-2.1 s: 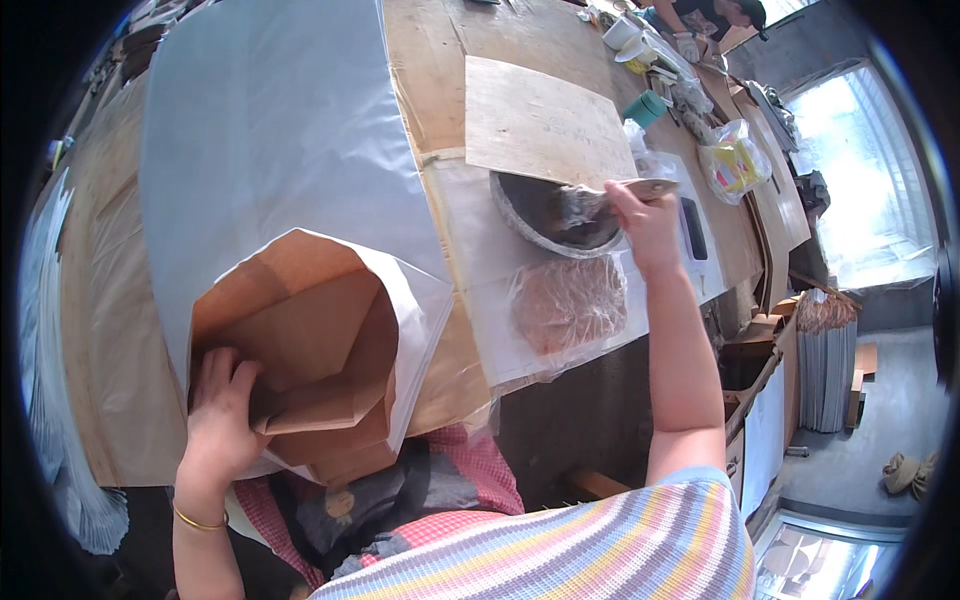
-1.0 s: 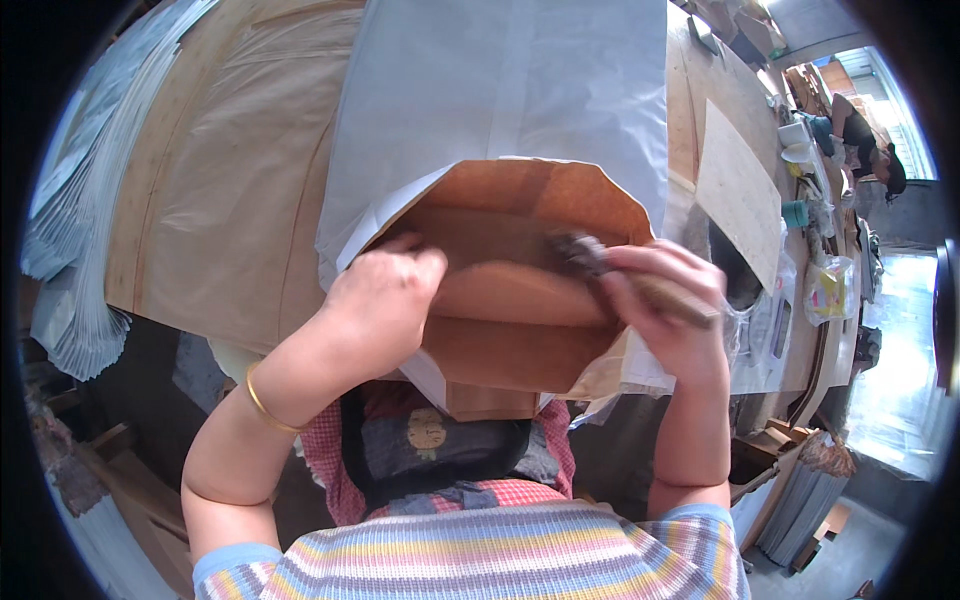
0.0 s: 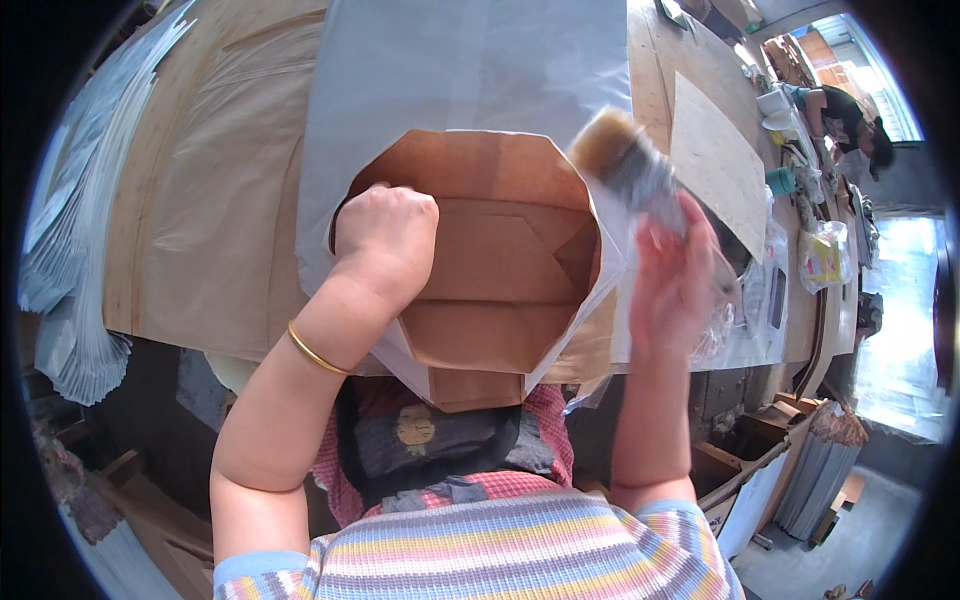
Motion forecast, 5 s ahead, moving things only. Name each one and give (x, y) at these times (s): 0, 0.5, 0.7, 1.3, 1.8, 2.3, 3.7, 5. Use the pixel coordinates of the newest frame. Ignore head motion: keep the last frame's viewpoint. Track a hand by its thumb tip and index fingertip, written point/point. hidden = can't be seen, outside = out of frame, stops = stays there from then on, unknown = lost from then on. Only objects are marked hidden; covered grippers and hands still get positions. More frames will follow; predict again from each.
wooden-handled glue brush: (648, 183) (558, 176) (547, 179) (537, 179) (527, 186) (576, 277) (454, 259) (515, 212)
white sack with brown paper lining: (468, 150) (467, 150) (469, 157) (489, 149) (477, 157) (470, 154) stops
left hand: (396, 236)/(401, 235) (353, 215)/(319, 161) (399, 222)/(376, 166) (367, 242)/(369, 171) (378, 332)/(382, 325) (380, 314)/(380, 309) (414, 223)/(389, 211) (395, 279)/(401, 216)
right hand: (690, 234)/(668, 200) (601, 194)/(578, 173) (596, 196)/(570, 171) (593, 193)/(564, 169) (587, 183)/(549, 166) (645, 273)/(598, 251) (439, 251)/(440, 256) (558, 227)/(536, 208)

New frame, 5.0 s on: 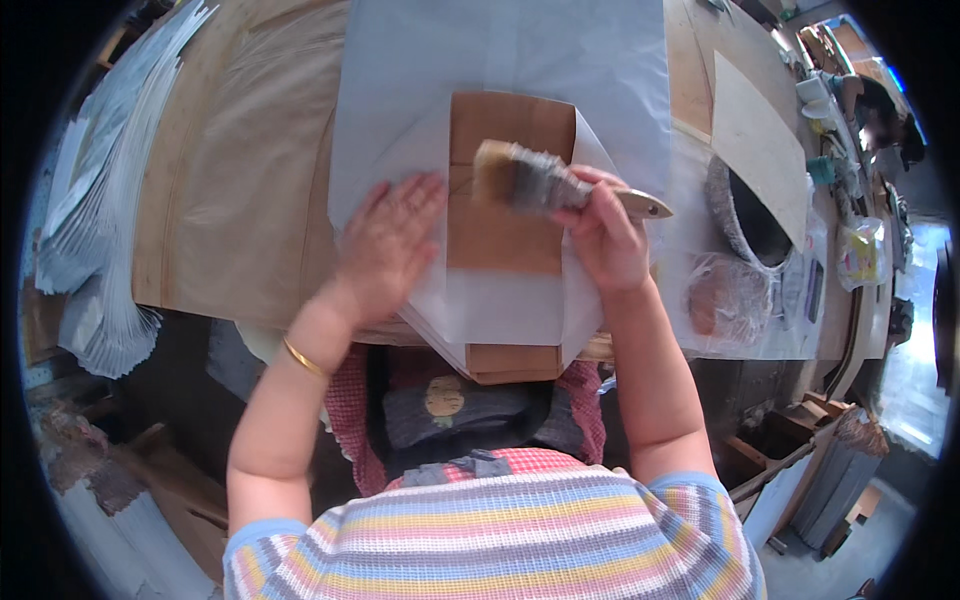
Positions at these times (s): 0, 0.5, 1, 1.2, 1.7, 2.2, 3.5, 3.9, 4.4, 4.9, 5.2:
wooden-handled glue brush: (555, 183) (582, 345) (455, 315) (493, 358) (530, 379) (612, 125) (537, 86) (749, 296) (747, 286) stops
white sack with brown paper lining: (502, 127) (506, 135) (495, 124) (495, 129) (508, 133) (508, 99) (510, 72) (522, 78) (509, 91) (504, 117) (505, 120)
left hand: (432, 249)/(438, 186) (441, 232)/(441, 164) (435, 206)/(444, 170) (436, 206)/(445, 173) (431, 204)/(443, 171) (424, 212)/(443, 178) (428, 213)/(422, 190) (407, 212)/(407, 190) (380, 177)/(385, 174) (395, 257)/(420, 219) (404, 280)/(431, 259)
right hand: (598, 199)/(576, 180) (583, 369)/(574, 342) (473, 348)/(442, 315) (505, 377)/(484, 354) (534, 393)/(529, 374) (602, 119)/(608, 123) (505, 100)/(513, 101) (743, 323)/(745, 294) (616, 187)/(611, 180) (600, 277)/(577, 239) (613, 306)/(593, 261)

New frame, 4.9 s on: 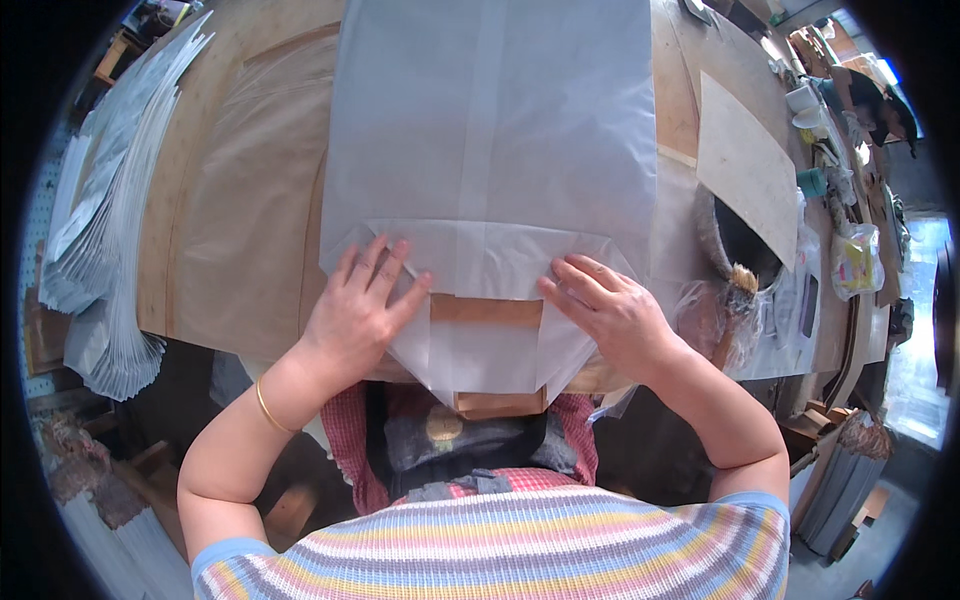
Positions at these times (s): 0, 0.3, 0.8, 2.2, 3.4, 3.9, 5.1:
white sack with brown paper lining: (487, 157) (488, 162) (489, 152) (497, 143) (232, 99) (236, 172) (236, 172)
white sack with brown paper lining: hidden hidden (494, 370) (494, 370) (503, 77) (481, 134) (485, 165)
left hand: (388, 295)/(411, 258) (397, 317)/(422, 297) (401, 323)/(393, 314) (449, 313)/(448, 234) (224, 255)/(222, 222) (287, 306)/(293, 261) (447, 332)/(440, 248)
right hand: (587, 309)/(564, 273) (599, 337)/(579, 295) (576, 327)/(581, 320) (496, 324)/(529, 251) (549, 272)/(542, 259) (608, 263)/(617, 221) (498, 337)/(502, 249)

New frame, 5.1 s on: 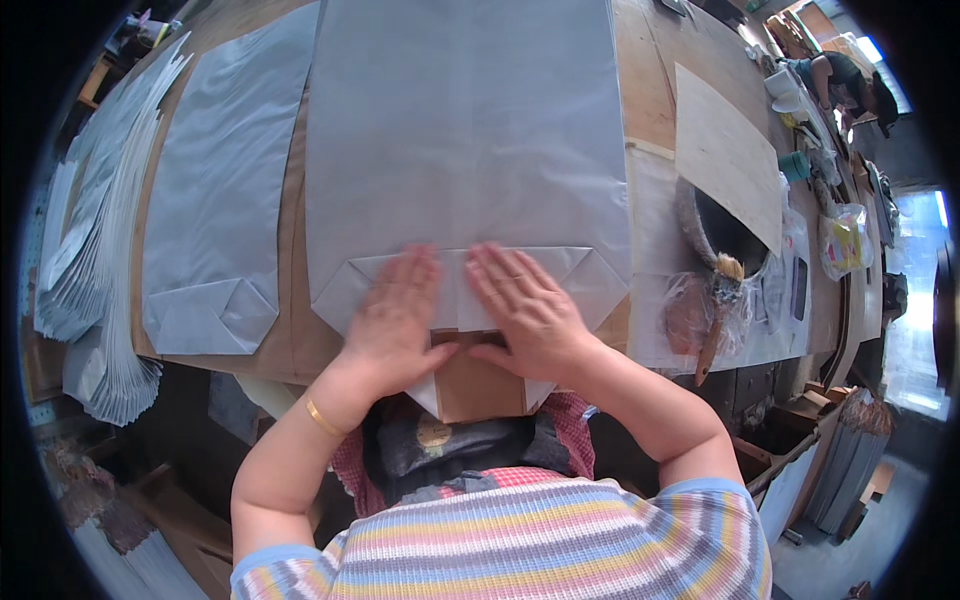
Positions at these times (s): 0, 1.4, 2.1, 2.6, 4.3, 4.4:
white sack with brown paper lining: (468, 172) (485, 192) (464, 206) (460, 205) (467, 185) (467, 185)
left hand: (439, 339)/(428, 256) (382, 251)/(411, 213) (412, 215)/(424, 212) (414, 218)/(426, 211) (486, 236)/(481, 231) (486, 236)/(481, 230)
right hand: (489, 342)/(489, 255) (448, 263)/(448, 252) (520, 238)/(546, 199) (546, 240)/(542, 202) (555, 250)/(540, 225) (553, 252)/(539, 228)

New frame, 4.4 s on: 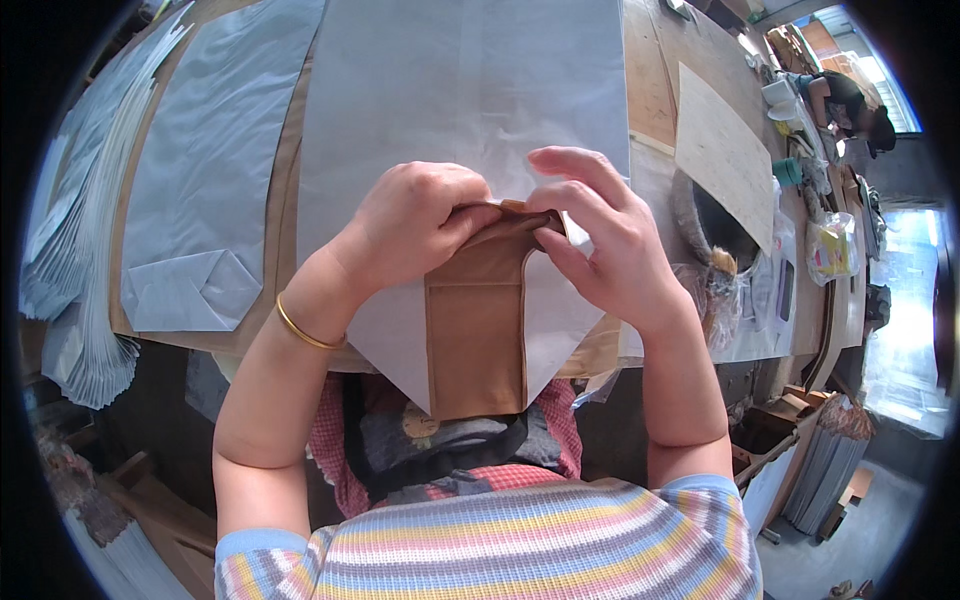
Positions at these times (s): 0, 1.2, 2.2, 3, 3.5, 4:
white sack with brown paper lining: (468, 157) (465, 148) (465, 157) (458, 167) (474, 146) (477, 140)
left hand: (482, 212)/(478, 207) (511, 209)/(505, 204) (486, 177)/(481, 177) (422, 325)/(422, 292) (390, 285)/(419, 232) (407, 259)/(398, 243)
right hand: (553, 230)/(542, 203) (529, 224)/(537, 226) (512, 296)/(505, 279) (542, 311)/(511, 263) (579, 339)/(559, 299) (546, 239)/(556, 234)

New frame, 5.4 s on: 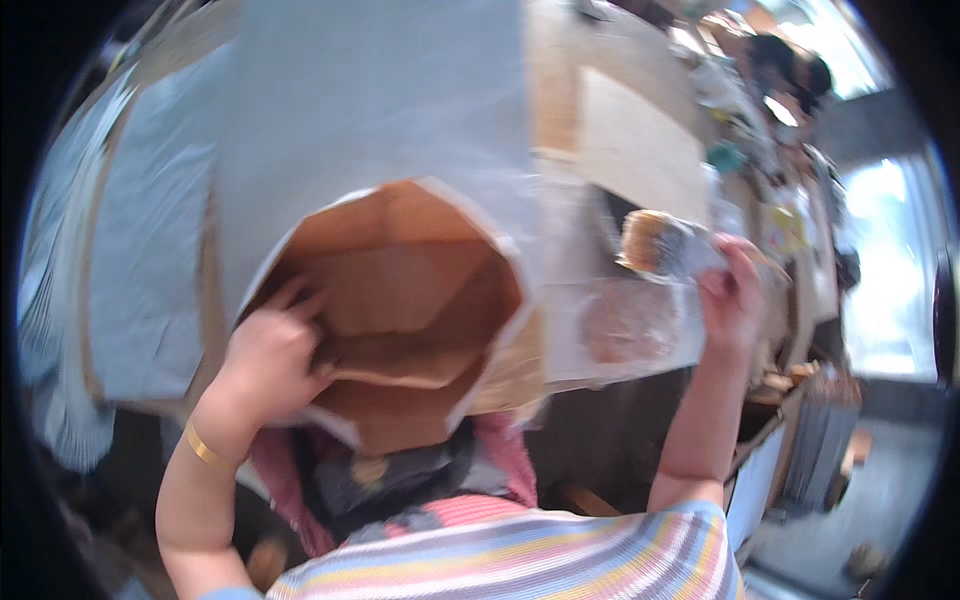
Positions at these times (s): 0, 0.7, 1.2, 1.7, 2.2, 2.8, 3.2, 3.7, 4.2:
wooden-handled glue brush: (687, 250) (498, 282) (429, 318) (494, 181) (439, 205) (427, 212) (416, 217) (448, 229) (437, 390)
white sack with brown paper lining: (382, 172) (371, 202) (377, 213) (369, 194) (369, 204) (383, 187) (379, 183) (373, 192) (371, 194)
left hand: (322, 364)/(307, 344) (330, 315)/(325, 309) (332, 276)/(323, 275) (329, 283)/(336, 282) (322, 278)/(292, 228) (312, 294)/(294, 237) (331, 385)/(330, 375) (334, 314)/(334, 308) (340, 276)/(337, 275)
right hand: (730, 251)/(719, 248) (543, 281)/(539, 269) (426, 306)/(429, 306) (556, 216)/(524, 186) (502, 220)/(462, 200) (491, 215)/(452, 196) (482, 208)/(440, 196) (526, 230)/(478, 216) (463, 414)/(446, 407)

